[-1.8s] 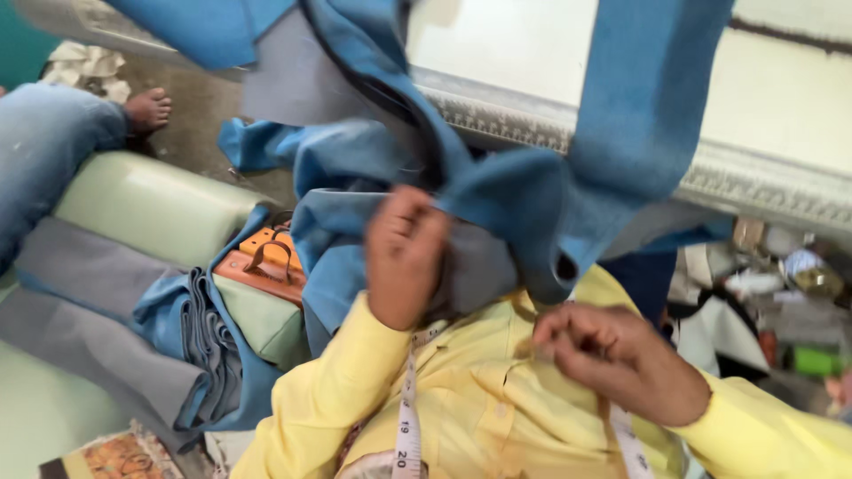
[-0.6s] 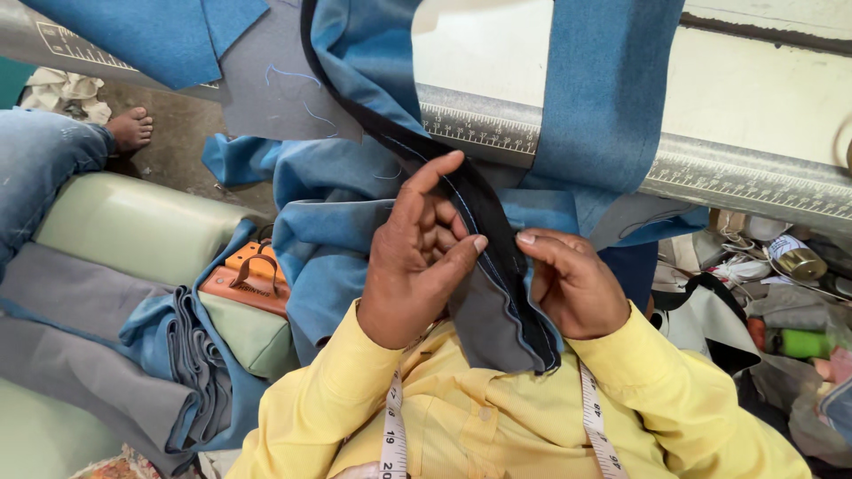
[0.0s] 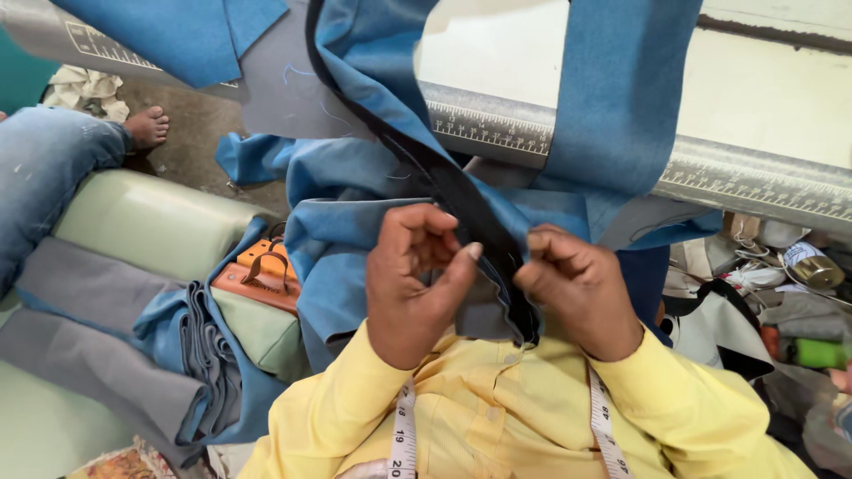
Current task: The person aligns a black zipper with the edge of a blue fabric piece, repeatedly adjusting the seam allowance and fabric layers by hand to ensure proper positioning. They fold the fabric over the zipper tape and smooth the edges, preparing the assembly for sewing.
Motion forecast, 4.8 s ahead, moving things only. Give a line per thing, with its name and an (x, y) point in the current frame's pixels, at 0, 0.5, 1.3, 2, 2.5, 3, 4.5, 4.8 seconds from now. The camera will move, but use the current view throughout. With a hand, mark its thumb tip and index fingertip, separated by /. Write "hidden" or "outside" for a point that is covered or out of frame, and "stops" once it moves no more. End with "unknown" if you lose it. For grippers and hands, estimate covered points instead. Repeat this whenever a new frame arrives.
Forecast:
blue fabric strip with black zipper: (463, 202) (464, 200) (457, 198) (455, 183) (451, 182) (456, 181) (398, 221) (407, 223)
left hand: (472, 252)/(447, 223) (494, 280)/(487, 264) (478, 279)/(477, 270) (481, 268)/(482, 263) (480, 258)/(482, 258) (470, 265)/(468, 197) (452, 276)/(465, 265) (465, 280)/(468, 287)
right hand: (525, 261)/(518, 262) (518, 260)/(509, 255) (517, 255)/(518, 247) (515, 230)/(514, 221) (510, 218)/(506, 211) (513, 214)/(506, 210) (485, 282)/(487, 258) (489, 284)/(488, 261)

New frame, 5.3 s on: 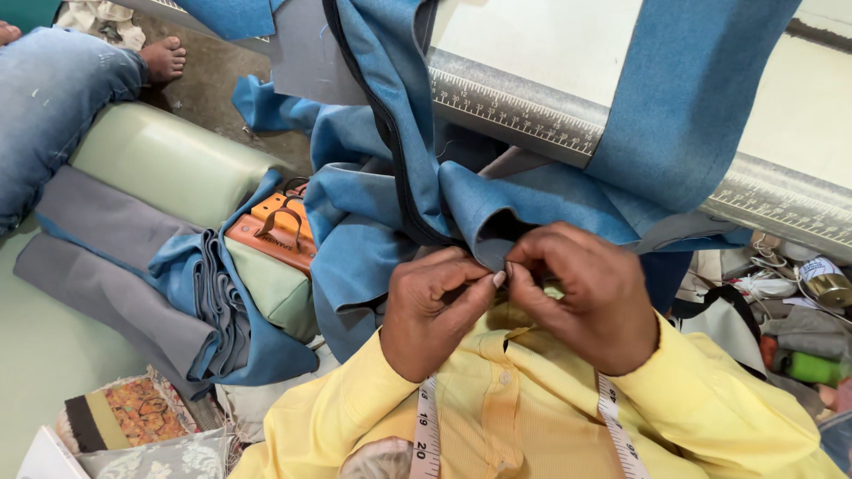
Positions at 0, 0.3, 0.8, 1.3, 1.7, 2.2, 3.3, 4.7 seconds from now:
blue fabric strip with black zipper: (433, 213) (428, 206) (425, 205) (379, 175) (414, 197) (416, 200) (410, 179) (431, 178)
left hand: (491, 282)/(490, 279) (481, 269)/(484, 271) (486, 266)/(482, 275) (430, 214)/(424, 228) (477, 246)/(473, 244) (482, 244)/(477, 244) (461, 236)/(448, 249) (505, 231)/(492, 232)
right hand: (514, 274)/(522, 261) (523, 268)/(525, 267) (521, 260)/(515, 253) (534, 279)/(525, 288) (512, 272)/(512, 239) (518, 267)/(511, 256) (567, 343)/(557, 298) (530, 262)/(513, 249)

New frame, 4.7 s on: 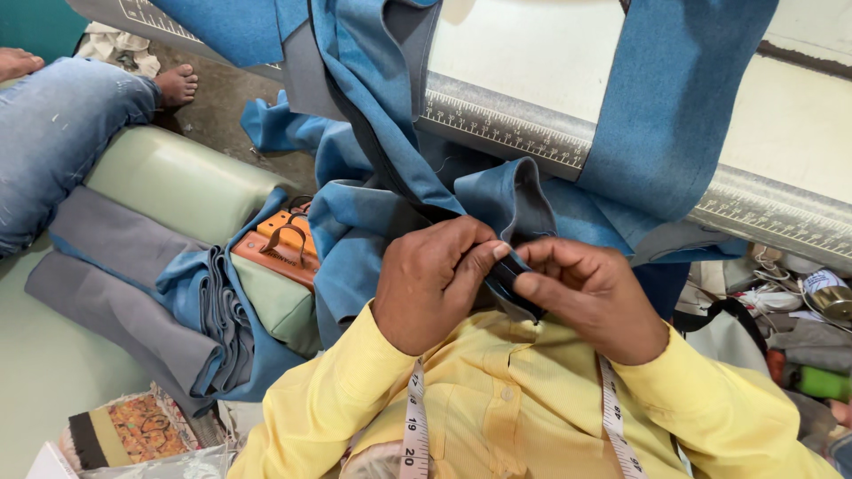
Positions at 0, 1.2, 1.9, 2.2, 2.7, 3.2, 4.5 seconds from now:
left hand: (499, 247)/(487, 247) (503, 237)/(494, 262) (507, 238)/(499, 258) (499, 232)/(493, 248) (508, 228)/(497, 243) (507, 227)/(493, 236) (502, 241)/(475, 241)
right hand: (526, 277)/(510, 263) (526, 268)/(538, 256) (531, 266)/(542, 256) (564, 268)/(564, 263) (542, 296)/(550, 261) (565, 279)/(566, 278) (538, 287)/(532, 278)

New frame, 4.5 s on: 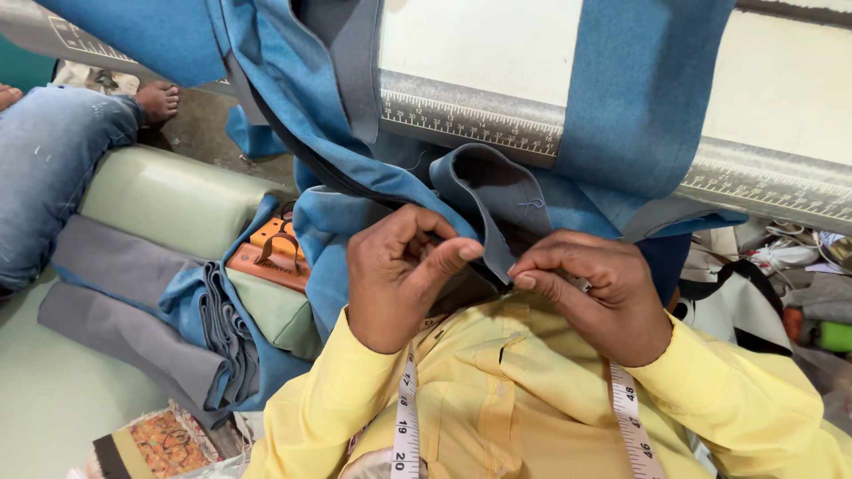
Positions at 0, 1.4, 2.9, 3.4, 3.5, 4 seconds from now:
blue fabric strip with black zipper: (413, 193) outside (584, 54) (611, 17) (627, 12) (605, 39)
left hand: (479, 239)/(452, 240) outside outside outside outside outside
right hand: (525, 281)/(518, 270) (640, 201)/(638, 159) (614, 82)/(592, 114) (619, 77)/(636, 80) (634, 100)/(675, 10) (588, 134)/(613, 72)

